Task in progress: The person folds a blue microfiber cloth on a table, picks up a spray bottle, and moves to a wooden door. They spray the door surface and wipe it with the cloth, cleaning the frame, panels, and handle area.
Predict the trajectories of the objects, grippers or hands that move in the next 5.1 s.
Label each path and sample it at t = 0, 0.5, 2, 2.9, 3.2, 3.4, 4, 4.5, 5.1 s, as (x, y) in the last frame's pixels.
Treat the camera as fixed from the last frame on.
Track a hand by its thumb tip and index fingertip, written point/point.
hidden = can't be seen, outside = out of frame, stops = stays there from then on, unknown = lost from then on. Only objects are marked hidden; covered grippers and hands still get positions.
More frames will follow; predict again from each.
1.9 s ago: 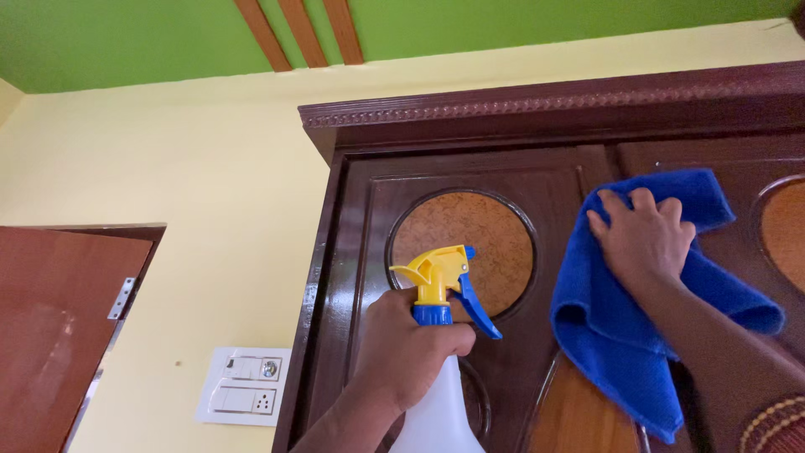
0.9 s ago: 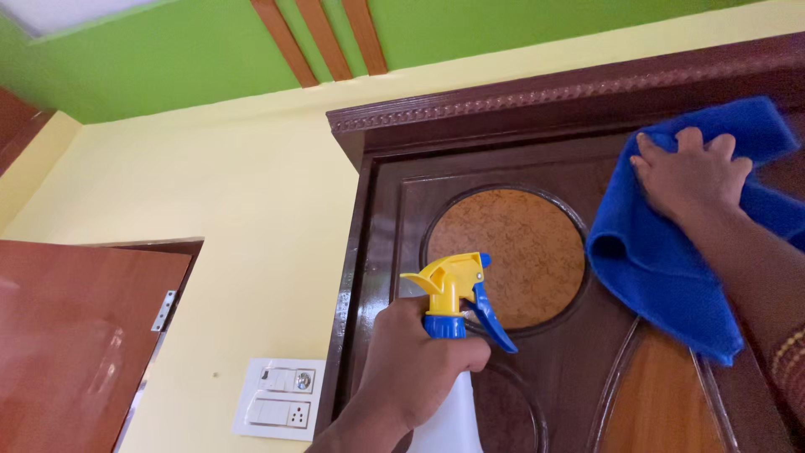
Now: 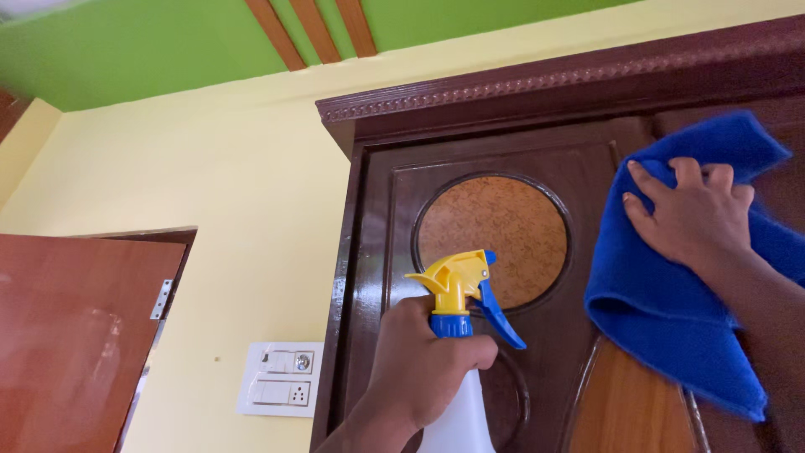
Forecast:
white spray bottle with yellow and blue trigger: (454, 374) (464, 385) (477, 420) (497, 451) outside outside outside outside outside
blue microfiber cloth: (686, 258) (688, 285) (701, 366) (731, 421) (733, 435) (741, 451) outside outside outside
left hand: (483, 352)/(465, 353) (490, 363)/(470, 360) (507, 386)/(483, 384) (523, 417)/(505, 396) (526, 426)/(505, 409) (525, 426)/(504, 402) (522, 441)/(503, 411) (529, 450)/(507, 415) outside/(513, 425)
right hand: (631, 203)/(639, 168) (631, 219)/(634, 184) (642, 299)/(648, 265) (663, 378)/(661, 325) (666, 391)/(662, 336) (670, 393)/(667, 336) (680, 405)/(675, 349) (695, 451)/(691, 390) outside/(724, 433)

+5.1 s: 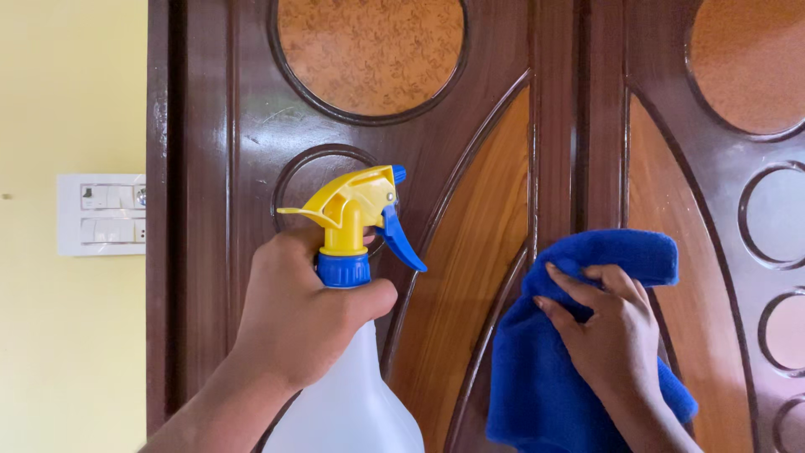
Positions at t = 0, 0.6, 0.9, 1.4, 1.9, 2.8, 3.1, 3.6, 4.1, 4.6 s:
white spray bottle with yellow and blue trigger: (343, 337) (344, 349) (339, 350) (356, 354) (363, 379) (387, 400) (399, 427) outside outside outside
blue microfiber cloth: (581, 346) (559, 362) (586, 369) (605, 376) (605, 379) (608, 396) (626, 433) outside outside outside
left hand: (382, 285)/(367, 252) (376, 302)/(365, 263) (373, 302)/(362, 258) (386, 310)/(377, 271) (393, 333)/(383, 293) (420, 323)/(420, 293) (428, 352)/(424, 312) (430, 386)/(426, 317) (447, 412)/(443, 343) outside/(464, 372)
right hand: (544, 301)/(554, 265) (576, 311)/(577, 288) (653, 315)/(671, 300) (609, 348)/(628, 323) (582, 333)/(556, 297) (589, 345)/(571, 316) (593, 373)/(579, 328) (592, 408)/(584, 366) (622, 450)/(601, 404) outside/(627, 435)

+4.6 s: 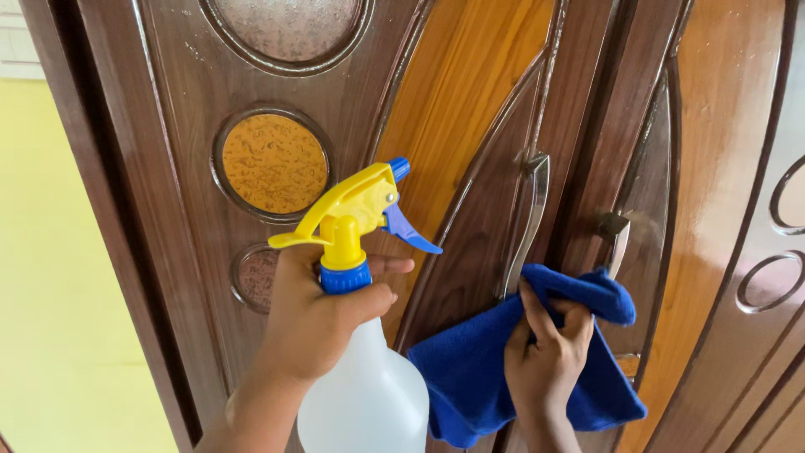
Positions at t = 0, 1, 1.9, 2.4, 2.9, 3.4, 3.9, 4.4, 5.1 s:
white spray bottle with yellow and blue trigger: (358, 340) (410, 415) (460, 434) (452, 452) outside (439, 450) outside outside outside
blue microfiber cloth: (528, 359) (523, 398) (524, 408) (535, 399) (533, 390) (530, 391) (528, 406) (529, 383) (527, 370)
left hand: (383, 289)/(387, 229) (426, 379)/(422, 323) (478, 411)/(473, 350) (474, 411)/(469, 355) (465, 412)/(458, 357) (459, 407)/(454, 358) (453, 411)/(450, 368) (439, 417)/(436, 394) (428, 427)/(425, 405)
right hand: (530, 318)/(525, 282) (510, 357)/(519, 327) (515, 374)/(525, 346) (522, 361)/(536, 336) (523, 356)/(538, 330) (525, 358)/(540, 336) (527, 375)/(540, 355) (534, 345)/(548, 327) (536, 329)/(550, 313)

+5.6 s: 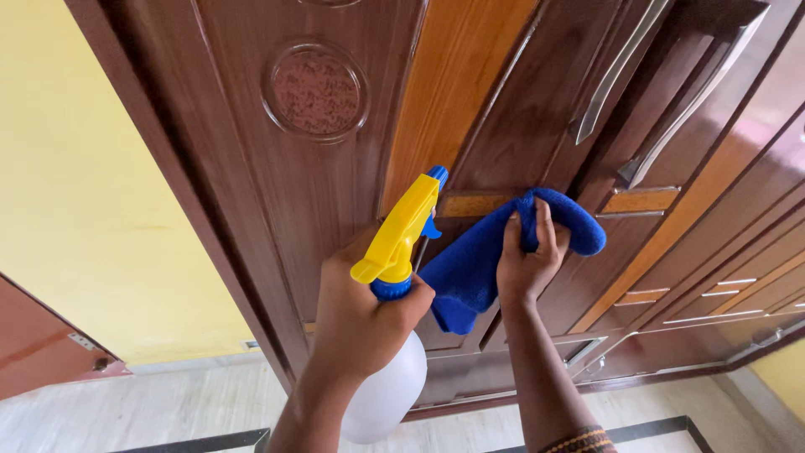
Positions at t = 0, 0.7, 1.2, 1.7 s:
white spray bottle with yellow and blue trigger: (386, 325) (401, 335) (372, 331) (358, 330)
blue microfiber cloth: (503, 254) (503, 276) (494, 287) (481, 301)
left hand: (417, 281)/(422, 224) (432, 289)/(434, 238) (407, 289)/(409, 246) (396, 299)/(397, 279)
right hand: (517, 216)/(539, 201) (511, 242)/(529, 229) (505, 256)/(523, 244) (497, 271)/(515, 259)

